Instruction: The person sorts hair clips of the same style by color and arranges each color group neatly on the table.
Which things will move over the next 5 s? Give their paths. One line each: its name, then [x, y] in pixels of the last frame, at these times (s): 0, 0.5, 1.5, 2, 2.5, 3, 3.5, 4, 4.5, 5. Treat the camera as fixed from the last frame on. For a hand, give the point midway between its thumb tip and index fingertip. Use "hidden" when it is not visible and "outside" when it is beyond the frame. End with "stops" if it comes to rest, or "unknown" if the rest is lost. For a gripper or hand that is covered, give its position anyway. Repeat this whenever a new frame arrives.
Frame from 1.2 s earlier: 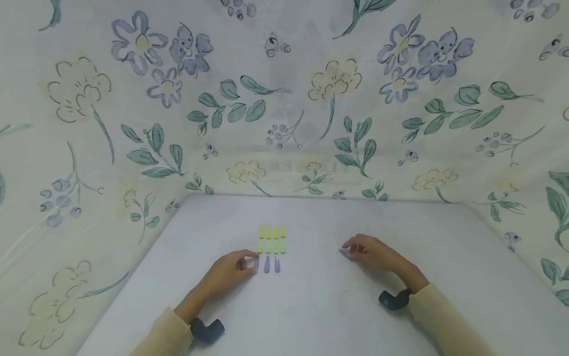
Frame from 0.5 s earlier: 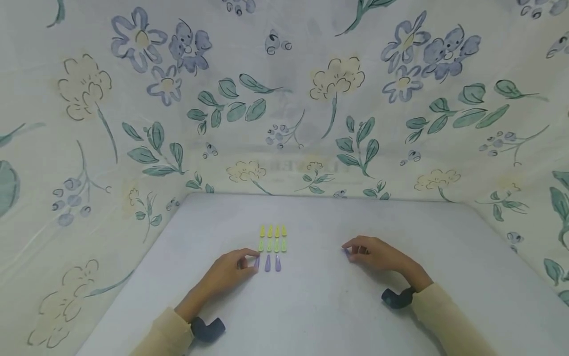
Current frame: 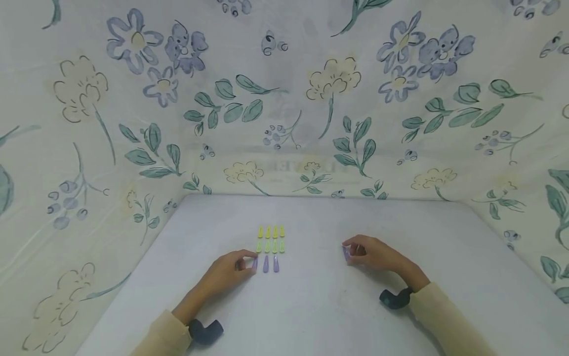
purple hair clip: [347, 253] [348, 255] [347, 254] [342, 251] [329, 248] [318, 250] [308, 251] [296, 255] [287, 263] [285, 265]
right hand: [341, 254] [341, 256] [342, 255] [335, 252] [323, 249] [311, 252] [301, 253] [288, 256] [280, 264] [277, 268]

